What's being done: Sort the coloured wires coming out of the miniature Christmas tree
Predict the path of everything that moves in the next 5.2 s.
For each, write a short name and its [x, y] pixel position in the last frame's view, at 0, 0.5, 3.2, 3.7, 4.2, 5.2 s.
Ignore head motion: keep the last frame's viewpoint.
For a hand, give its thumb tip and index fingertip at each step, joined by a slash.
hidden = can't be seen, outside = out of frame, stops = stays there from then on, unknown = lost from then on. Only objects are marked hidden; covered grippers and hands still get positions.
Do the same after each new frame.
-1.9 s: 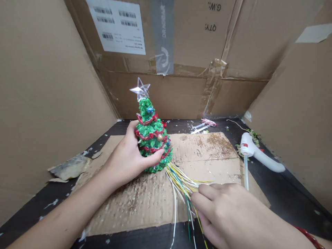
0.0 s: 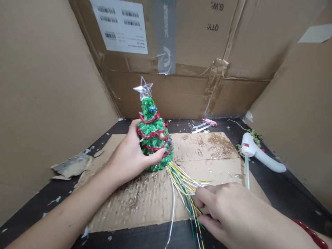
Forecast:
miniature green Christmas tree: [154, 134] [153, 134] [153, 134] [153, 134] [151, 139] [161, 146]
bunch of coloured wires: [187, 190] [187, 189] [188, 190] [188, 190] [193, 207] [214, 215]
left hand: [165, 147]/[151, 123] [166, 147]/[151, 123] [165, 148]/[151, 123] [167, 147]/[152, 122] [160, 143]/[151, 126] [161, 138]/[164, 133]

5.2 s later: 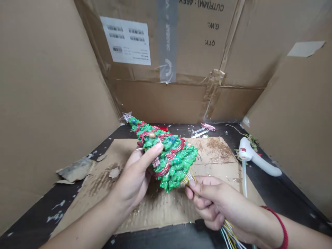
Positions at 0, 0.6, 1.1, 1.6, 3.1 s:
miniature green Christmas tree: [163, 151] [178, 163] [180, 169] [169, 155] [166, 156]
bunch of coloured wires: [214, 216] [227, 230] [227, 231] [211, 216] [199, 213]
left hand: [164, 144]/[166, 139] [177, 158]/[174, 144] [181, 161]/[181, 152] [172, 150]/[174, 148] [167, 155]/[169, 140]
right hand: [189, 181]/[191, 197] [190, 192]/[198, 201] [189, 189]/[199, 194] [188, 190]/[194, 209] [188, 192]/[186, 209]

